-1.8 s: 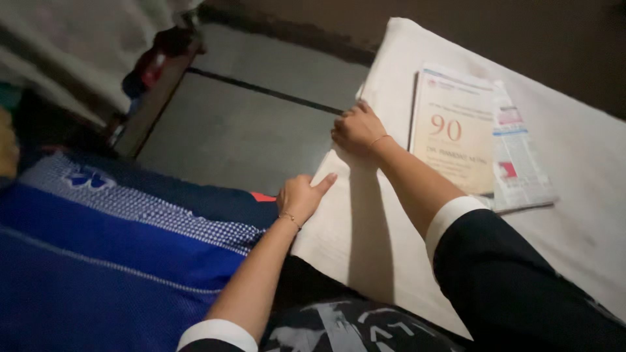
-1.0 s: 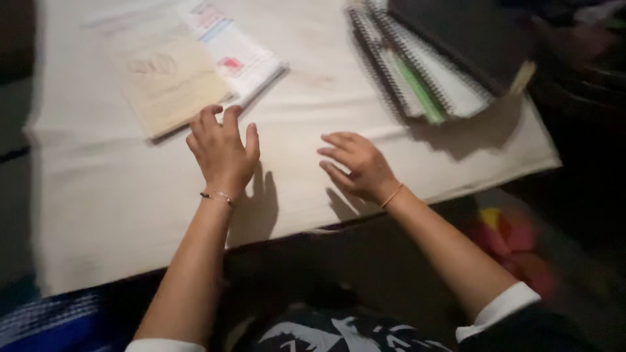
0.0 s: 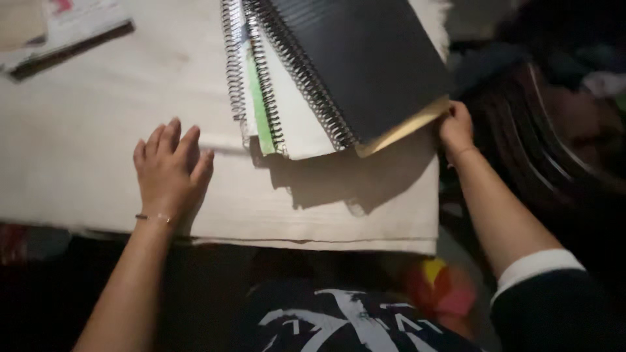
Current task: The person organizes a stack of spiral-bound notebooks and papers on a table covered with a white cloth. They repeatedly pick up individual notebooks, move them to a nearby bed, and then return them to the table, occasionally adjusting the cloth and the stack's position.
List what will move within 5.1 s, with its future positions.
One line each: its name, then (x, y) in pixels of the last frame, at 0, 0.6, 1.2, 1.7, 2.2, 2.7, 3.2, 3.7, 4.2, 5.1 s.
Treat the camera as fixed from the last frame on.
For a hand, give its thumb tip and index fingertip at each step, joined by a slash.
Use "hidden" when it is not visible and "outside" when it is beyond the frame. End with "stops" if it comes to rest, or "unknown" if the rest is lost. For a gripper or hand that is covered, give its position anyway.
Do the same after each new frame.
table covered with white cloth: (176, 88) (193, 147) (204, 142) (191, 134) (176, 124) (171, 106) (143, 88) (143, 88) (143, 88) (74, 182)
left hand: (209, 156)/(194, 130) (253, 202)/(225, 201) (257, 196)/(230, 194) (258, 195)/(231, 194) (254, 189)/(226, 188) (258, 194)/(222, 191) (2, 296)/outside outside outside outside
right hand: (442, 108)/(443, 100) (430, 92)/(428, 102) (439, 89)/(438, 96) (443, 83)/(440, 85) (449, 60)/(441, 69) (453, 49)/(440, 52) outside outside outside outside

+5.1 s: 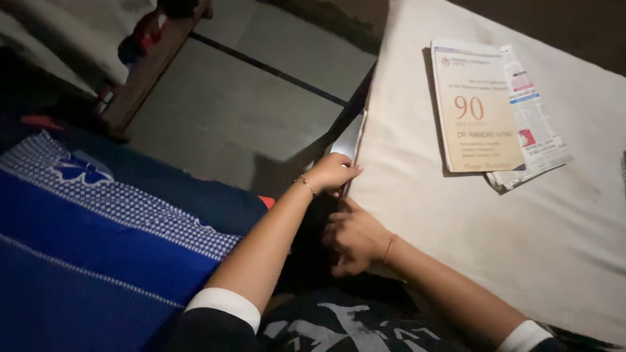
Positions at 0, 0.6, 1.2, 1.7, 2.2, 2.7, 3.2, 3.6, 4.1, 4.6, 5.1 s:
folded newspapers: (494, 115) (494, 115) (494, 115) (498, 93) (509, 104) outside outside outside outside hidden hidden
table covered with white cloth: (528, 205) (500, 191) (490, 143) stops
left hand: (363, 168)/(353, 177) (290, 142)/(291, 147) (331, 100)/(330, 106) (373, 66)/(370, 74) (344, 71)/(342, 78) (253, 97)/(260, 100) outside outside (179, 61)/(191, 67) (332, 38)/(332, 50) outside/(324, 9)
right hand: (337, 272)/(340, 248) (328, 204)/(331, 184) (357, 137)/(355, 120) (502, 99)/(518, 97) (523, 105)/(534, 102) (417, 8)/outside outside (122, 258)/(102, 262) (352, 75)/(355, 48) (384, 80)/(399, 58) (412, 80)/(436, 61)

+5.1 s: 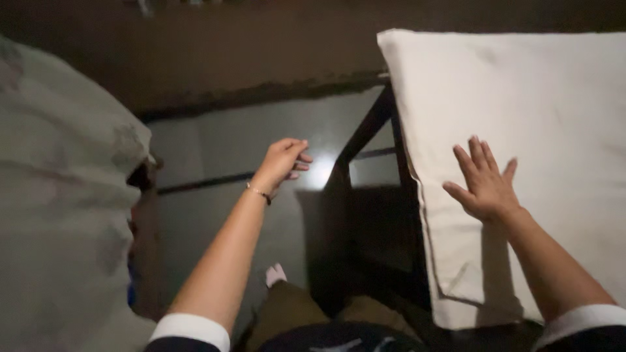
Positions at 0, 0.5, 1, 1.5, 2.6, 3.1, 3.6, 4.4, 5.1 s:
table covered with white cloth: (533, 176) (533, 176) (533, 176) (533, 176) (607, 205) (585, 201) (590, 183) (600, 184) outside
left hand: (305, 143)/(309, 148) (321, 54)/(322, 63) outside outside (591, 110)/(589, 125) (582, 124)/(577, 137) (578, 116)/(571, 129) (584, 103)/(576, 116) outside/(622, 63)
right hand: (443, 183)/(456, 145) (469, 112)/(475, 112) (445, 37)/(454, 39) (517, 35)/(547, 34) (598, 88)/outside (602, 91)/outside (589, 85)/(610, 87) (597, 88)/(614, 96) outside

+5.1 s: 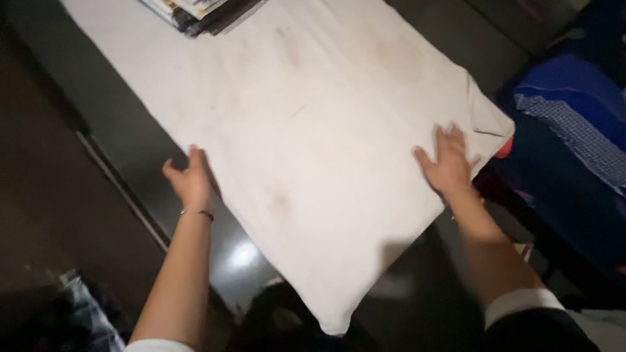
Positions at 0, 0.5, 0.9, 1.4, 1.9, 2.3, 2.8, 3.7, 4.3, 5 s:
table covered with white cloth: (308, 98) (302, 103) (298, 148) (296, 219) stops
stack of spiral notebooks with black cover on top: (201, 14) (201, 14) (201, 14) (201, 14) (201, 14) (201, 14) (201, 14) (201, 14) (246, 22) (231, 53)
left hand: (190, 147)/(176, 158) (202, 168)/(198, 181) (200, 233)/(158, 228) (253, 306)/(201, 302) (314, 337)/(267, 340) (374, 334)/(333, 342) (371, 300)/(349, 324) (313, 137)/(286, 162) (306, 121)/(292, 154) (290, 90)/(271, 127)
right hand: (414, 152)/(436, 128) (479, 143)/(504, 127) (482, 162)/(497, 147) (468, 194)/(471, 174) (417, 224)/(406, 187) (403, 231)/(386, 199) (418, 170)/(402, 158) outside outside outside

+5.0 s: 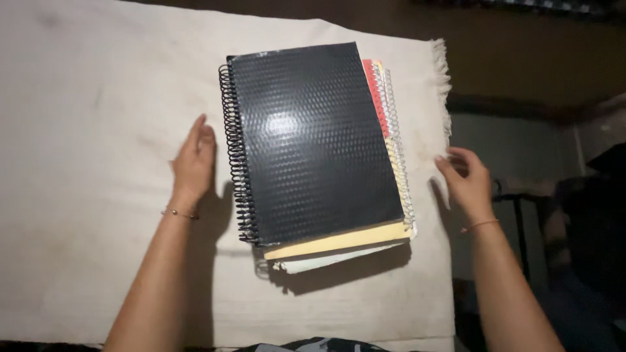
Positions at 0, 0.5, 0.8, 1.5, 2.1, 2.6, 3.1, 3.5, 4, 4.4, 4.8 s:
table covered with white cloth: (186, 181) (186, 172) (188, 167) (183, 172) (183, 175) (147, 182) (147, 182) (121, 175) (99, 158) (81, 155) (65, 159)
left hand: (209, 127)/(203, 115) (229, 150)/(210, 129) (230, 153)/(211, 130) (227, 147)/(207, 125) (228, 147)/(206, 123) (47, 217)/(10, 198) outside outside outside outside outside
right hand: (438, 161)/(449, 152) (446, 148)/(444, 173) (444, 144)/(443, 170) (439, 132)/(448, 156) (441, 130)/(447, 152) (453, 139)/(472, 139) (150, 99)/(165, 83) outside outside outside outside

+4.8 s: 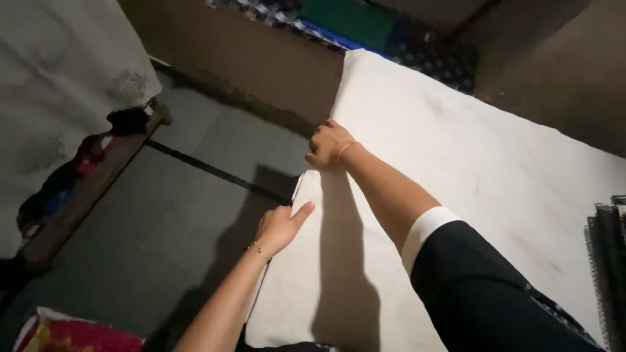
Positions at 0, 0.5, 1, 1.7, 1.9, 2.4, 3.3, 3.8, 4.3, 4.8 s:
table covered with white cloth: (469, 230) (472, 232) (476, 231) (534, 259) (557, 278) outside outside outside outside outside
left hand: (312, 206)/(292, 229) (316, 191)/(297, 211) (319, 185)/(299, 201) (329, 178)/(311, 185) (326, 183)/(302, 180) (541, 312)/(529, 289) (594, 348)/(576, 321) outside outside outside
right hand: (309, 158)/(323, 158) (315, 147)/(328, 144) (322, 141)/(334, 112) (406, 231)/(432, 203) (461, 286)/(495, 260) outside outside outside outside outside

